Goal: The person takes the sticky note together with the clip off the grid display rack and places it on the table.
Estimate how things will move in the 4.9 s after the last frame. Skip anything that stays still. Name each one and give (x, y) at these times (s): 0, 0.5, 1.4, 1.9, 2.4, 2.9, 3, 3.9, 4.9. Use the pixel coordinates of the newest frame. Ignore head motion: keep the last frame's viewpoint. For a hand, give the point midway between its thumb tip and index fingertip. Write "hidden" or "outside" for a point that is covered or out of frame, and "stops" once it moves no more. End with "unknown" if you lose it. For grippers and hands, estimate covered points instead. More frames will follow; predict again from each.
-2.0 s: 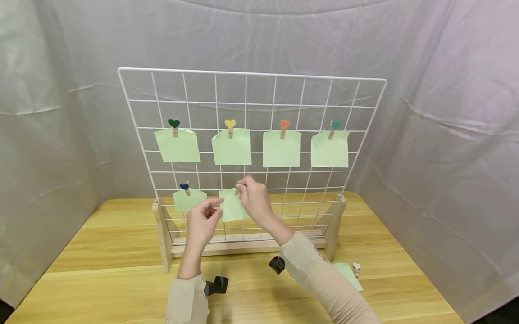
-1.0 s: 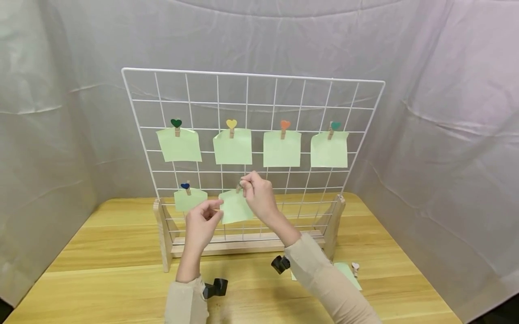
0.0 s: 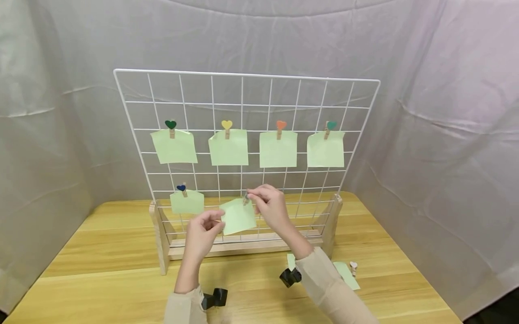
light green sticky note: (238, 216) (240, 223) (248, 236) (255, 245) (257, 254) (261, 262) (262, 263) (268, 265) (266, 267)
teal heart clip: (246, 198) (255, 206) (270, 220) (274, 230) (277, 244) (281, 256) (282, 257) (284, 262) (287, 264)
left hand: (226, 218) (228, 226) (236, 238) (244, 245) (248, 254) (251, 261) (252, 262) (260, 265) (255, 261)
right hand: (249, 194) (257, 202) (273, 215) (278, 225) (282, 240) (283, 250) stops

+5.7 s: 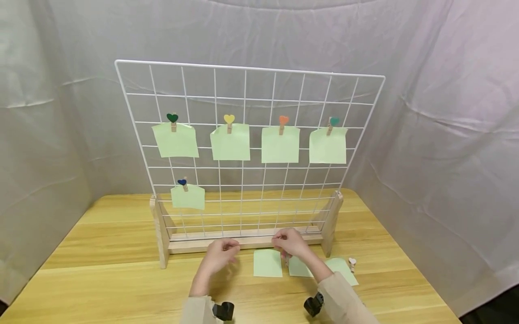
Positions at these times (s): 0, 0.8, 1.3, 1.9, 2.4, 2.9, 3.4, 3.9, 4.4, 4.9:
left hand: (241, 246) (228, 236) (214, 226) (193, 215) (179, 204) (173, 199) stops
right hand: (273, 241) (255, 224) (241, 219) (223, 211) (205, 200) (194, 191) (184, 182) stops

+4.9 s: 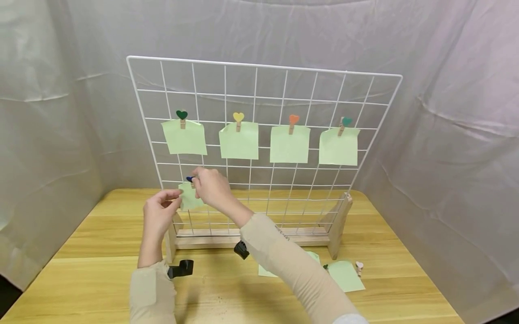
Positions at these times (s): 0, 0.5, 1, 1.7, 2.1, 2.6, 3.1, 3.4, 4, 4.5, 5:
light green sticky note: (191, 197) (192, 197) (193, 198) (194, 198) (193, 200) (196, 204) (199, 209) (201, 212) (207, 218) (211, 222) (213, 228)
dark blue heart clip: (191, 180) (191, 181) (192, 179) (195, 177) (198, 178) (204, 183) (210, 189) (213, 193) (222, 199) (227, 206) (234, 214)
left hand: (183, 195) (182, 196) (184, 196) (183, 198) (182, 200) (184, 205) (188, 209) (190, 210) (196, 216) (200, 221) (202, 227)
right hand: (193, 176) (195, 178) (195, 175) (199, 174) (202, 174) (208, 179) (214, 184) (218, 188) (225, 196) (231, 202) (238, 210)

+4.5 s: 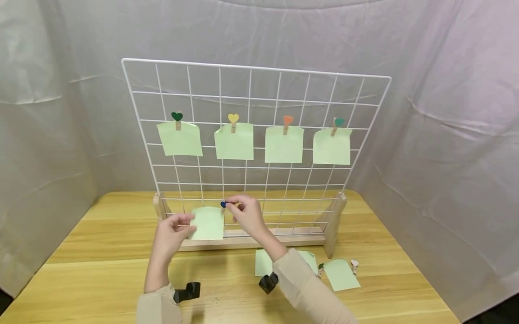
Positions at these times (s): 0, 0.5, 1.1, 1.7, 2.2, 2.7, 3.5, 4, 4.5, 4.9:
light green sticky note: (208, 223) (209, 229) (211, 236) (213, 242) (217, 248) (223, 253) (227, 262) stops
dark blue heart clip: (223, 207) (230, 214) (236, 223) (241, 232) (244, 244) (247, 253) (249, 262) stops
left hand: (196, 222) (198, 228) (199, 235) (201, 240) (206, 246) (212, 253) (218, 260) (217, 257) (213, 254) (209, 247)
right hand: (227, 203) (234, 210) (241, 219) (245, 229) (248, 240) (251, 248) (252, 257) (253, 257) (252, 254) (249, 247)

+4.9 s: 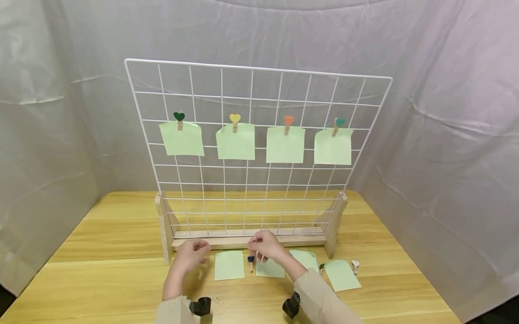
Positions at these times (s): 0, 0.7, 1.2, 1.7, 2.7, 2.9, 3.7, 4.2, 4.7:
left hand: (210, 247) (208, 230) (203, 217) (198, 205) (187, 183) (184, 176) (171, 158) (173, 155) (173, 153)
right hand: (249, 246) (240, 233) (233, 225) (224, 210) (211, 184) (206, 171) (188, 123) (183, 114) (182, 115)

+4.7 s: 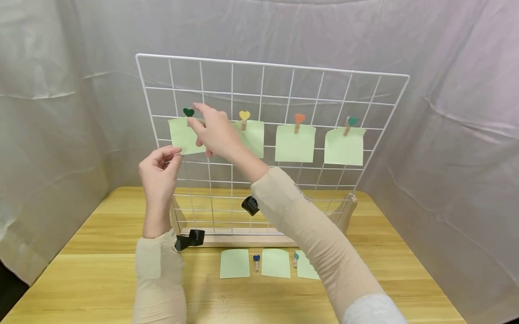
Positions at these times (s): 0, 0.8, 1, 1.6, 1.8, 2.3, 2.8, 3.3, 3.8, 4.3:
light green sticky note: (188, 136) (187, 136) (187, 136) (187, 137) (188, 137) (188, 138) (187, 142) (189, 152) (192, 161) (193, 170)
dark green heart clip: (189, 115) (188, 117) (189, 117) (189, 116) (190, 116) (190, 116) (191, 116) (192, 127) (203, 137) (211, 146)
left hand: (181, 150) (182, 149) (183, 148) (181, 149) (182, 150) (181, 150) (178, 156) (177, 163) (179, 173) (181, 181)
right hand: (191, 111) (191, 113) (191, 113) (191, 112) (192, 113) (194, 113) (195, 114) (196, 123) (208, 134) (215, 142)

